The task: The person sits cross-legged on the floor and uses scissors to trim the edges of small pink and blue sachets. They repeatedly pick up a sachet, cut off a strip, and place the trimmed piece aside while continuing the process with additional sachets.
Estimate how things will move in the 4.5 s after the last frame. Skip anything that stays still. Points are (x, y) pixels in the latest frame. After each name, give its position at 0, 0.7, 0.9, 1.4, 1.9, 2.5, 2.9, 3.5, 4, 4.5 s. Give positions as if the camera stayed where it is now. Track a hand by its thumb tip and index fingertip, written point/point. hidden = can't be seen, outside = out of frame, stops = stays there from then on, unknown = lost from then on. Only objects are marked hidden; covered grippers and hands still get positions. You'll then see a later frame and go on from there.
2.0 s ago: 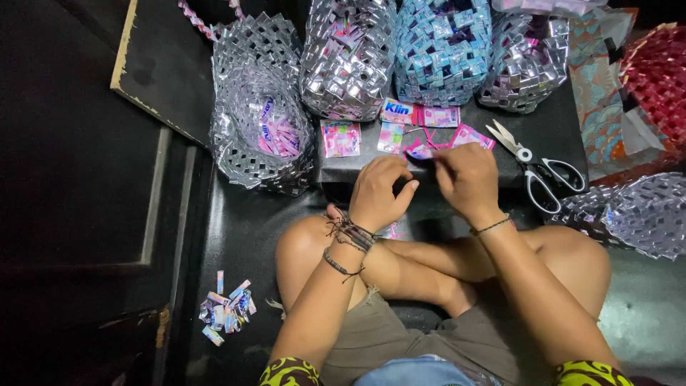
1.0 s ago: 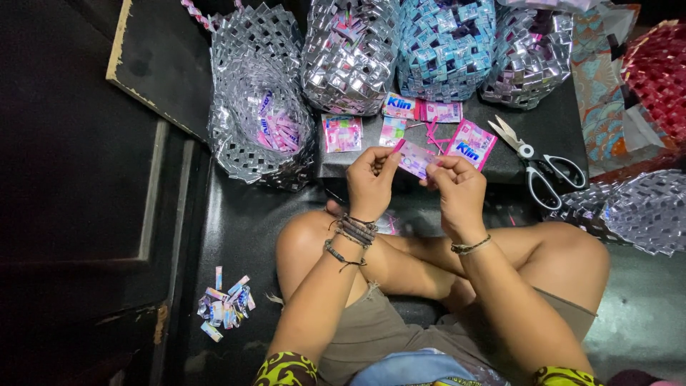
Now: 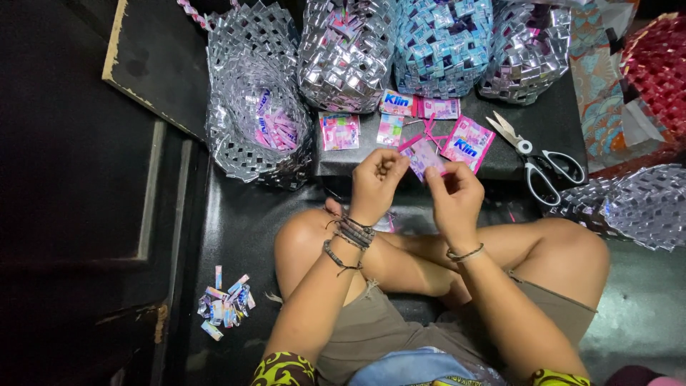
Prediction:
pink Klin sachet: (423, 157) (358, 153) (351, 155) (350, 156) (356, 155) (366, 157) (378, 162) stops
small pastel sachet piece: (389, 130) (386, 132) (385, 143) (387, 145) (402, 141) (389, 133) stops
left hand: (404, 159)/(402, 160) (340, 141)/(362, 134) (328, 140)/(351, 131) (331, 140)/(350, 135) (337, 139)/(358, 135) (360, 142)/(374, 137) (373, 152)/(386, 146) (372, 154)/(385, 148) (374, 151)/(386, 140) (370, 149)/(383, 141)
right hand: (430, 170)/(432, 174) (387, 157)/(389, 135) (388, 161)/(389, 148) (415, 141)/(409, 131) (414, 160)/(416, 154) (397, 169)/(396, 145) (417, 157)/(414, 142) (415, 137)/(408, 127) (440, 145)/(432, 130) (433, 140)/(422, 127)

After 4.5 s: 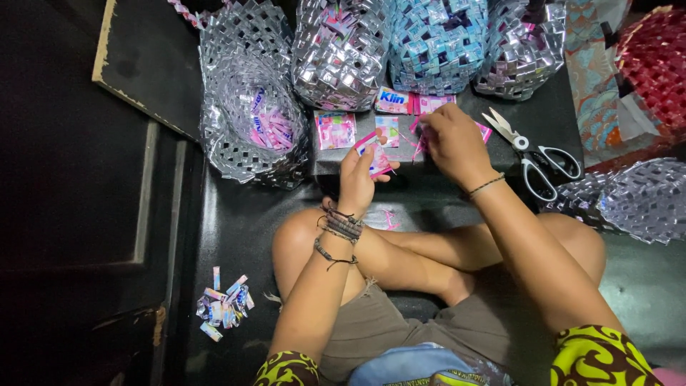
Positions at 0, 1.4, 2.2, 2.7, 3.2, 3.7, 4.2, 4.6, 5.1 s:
pink Klin sachet: (482, 134) (482, 134) (482, 134) (482, 134) (482, 134) (482, 134) (482, 134) (468, 141) (498, 137)
bunch of thin pink trimmings: (419, 136) hidden (425, 149) (423, 142) (426, 136) stops
right hand: (431, 136)/(420, 122) (419, 145)/(413, 139) (447, 150)/(442, 147) (443, 162)/(432, 150) (422, 191)/(410, 168) (409, 187)/(400, 163) (443, 144)/(440, 132) (463, 168)/(466, 151) (516, 159)/(506, 148)

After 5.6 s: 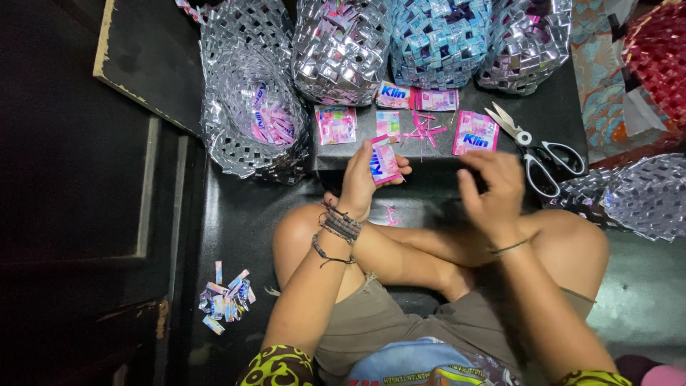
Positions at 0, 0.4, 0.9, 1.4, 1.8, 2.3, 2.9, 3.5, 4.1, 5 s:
pink Klin sachet: (383, 160) (391, 162) (370, 152) (362, 150) (355, 148) (358, 150) (398, 158) (407, 159) (404, 169) (418, 168)
left hand: (367, 141)/(396, 141) (387, 150)/(404, 144) (358, 139)/(381, 130) (352, 134)/(369, 128) (342, 137)/(364, 127) (345, 137)/(367, 129) (400, 155)/(403, 150) (409, 161)/(402, 173) (424, 168)/(415, 162) (415, 167)/(417, 160)
right hand: (462, 169)/(459, 159) (405, 171)/(405, 162) (420, 162)/(421, 158) (410, 165)/(409, 163) (446, 142)/(446, 136) (450, 142)/(448, 130) (407, 156)/(409, 176) (415, 154)/(417, 187) (419, 159)/(419, 182) (434, 152)/(423, 186)

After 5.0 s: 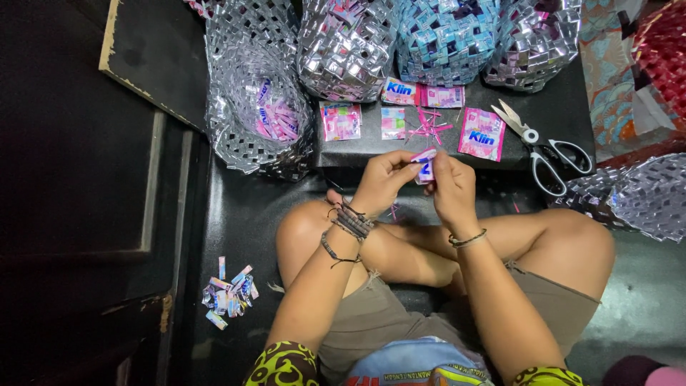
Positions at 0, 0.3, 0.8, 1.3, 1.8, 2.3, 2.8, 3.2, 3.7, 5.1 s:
pink Klin sachet: (424, 166) (421, 165) (419, 167) (412, 165) (430, 155) (408, 163) (359, 139) (347, 139) (353, 142) (403, 163)
small pastel sachet piece: (393, 122) (393, 122) (393, 122) (393, 122) (393, 122) (393, 122) (393, 122) (388, 121) (403, 118) (402, 176)
left hand: (421, 165)/(424, 159) (413, 165)/(419, 156) (407, 167)/(412, 165) (399, 157)/(401, 166) (414, 161)/(417, 159) (421, 157)/(431, 158) (340, 130)/(372, 123) (327, 130)/(360, 122) (332, 133)/(367, 127) (398, 159)/(404, 175)
right hand: (441, 150)/(430, 185) (439, 155)/(433, 185) (419, 170)/(431, 167) (406, 181)/(407, 187) (433, 167)/(431, 175) (431, 196)/(425, 176) (451, 186)/(449, 172) (398, 134)/(391, 128) (412, 118)/(403, 113) (411, 155)/(401, 136)

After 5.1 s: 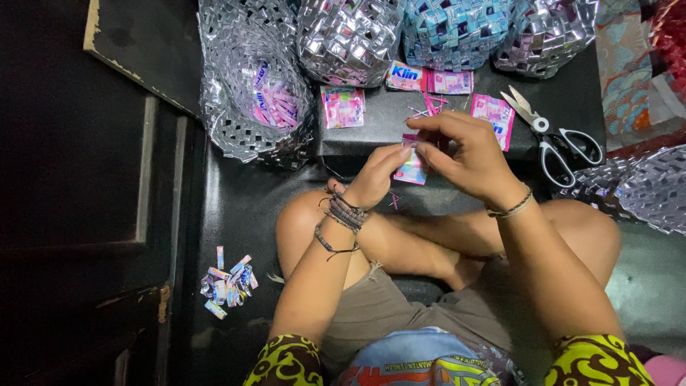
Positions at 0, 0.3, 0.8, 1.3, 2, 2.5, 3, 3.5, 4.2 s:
pink Klin sachet: (411, 152) (410, 149) (412, 147) (401, 138) (413, 153) (421, 160) (423, 165) stops
small pastel sachet piece: (412, 167) (411, 164) (414, 161) (423, 117) stops
black and white scissors: (542, 127) (542, 127) (542, 127) (542, 127) (538, 123) (514, 173) (472, 186) (472, 185) (518, 156)
left hand: (406, 148)/(411, 165) (395, 155)/(410, 147) (404, 156)/(420, 148) (409, 138)/(424, 138) (420, 150)/(430, 164) (432, 161)/(425, 185) (435, 170)/(442, 177) (439, 173)/(448, 180) (436, 168)/(447, 170)
right hand: (421, 144)/(411, 124) (421, 143)/(412, 124) (424, 144)/(417, 121) (434, 104)/(430, 97) (554, 162)/(561, 137) (527, 207)/(520, 171) (479, 222)/(469, 184) (480, 218)/(471, 186) (514, 185)/(520, 156)

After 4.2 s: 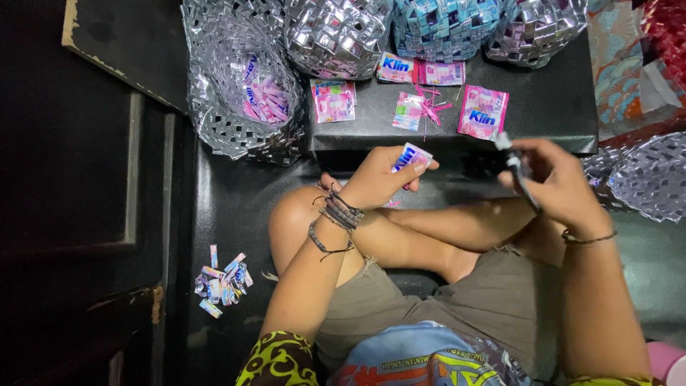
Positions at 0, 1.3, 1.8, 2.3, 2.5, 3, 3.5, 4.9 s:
pink Klin sachet: (413, 161) (430, 163) (434, 166) (418, 161) (424, 162) (416, 153) (413, 153) (418, 156)
black and white scissors: (507, 150) (520, 125) (520, 125) (520, 125) (520, 125) (520, 125) (480, 160) (464, 172)
left hand: (424, 163)/(435, 166) (438, 184)/(448, 165) (442, 194)/(448, 170) (427, 164)/(443, 153) (436, 165)/(445, 161) (422, 157)/(432, 169) (418, 151)/(423, 172) (422, 158)/(433, 171)
right hand: (503, 179)/(509, 150) (487, 152)/(446, 163) (485, 157)/(425, 190) (472, 174)/(416, 180) (471, 180)/(426, 177) (536, 162)/(542, 123) (488, 194)/(483, 158) (477, 203)/(467, 176)

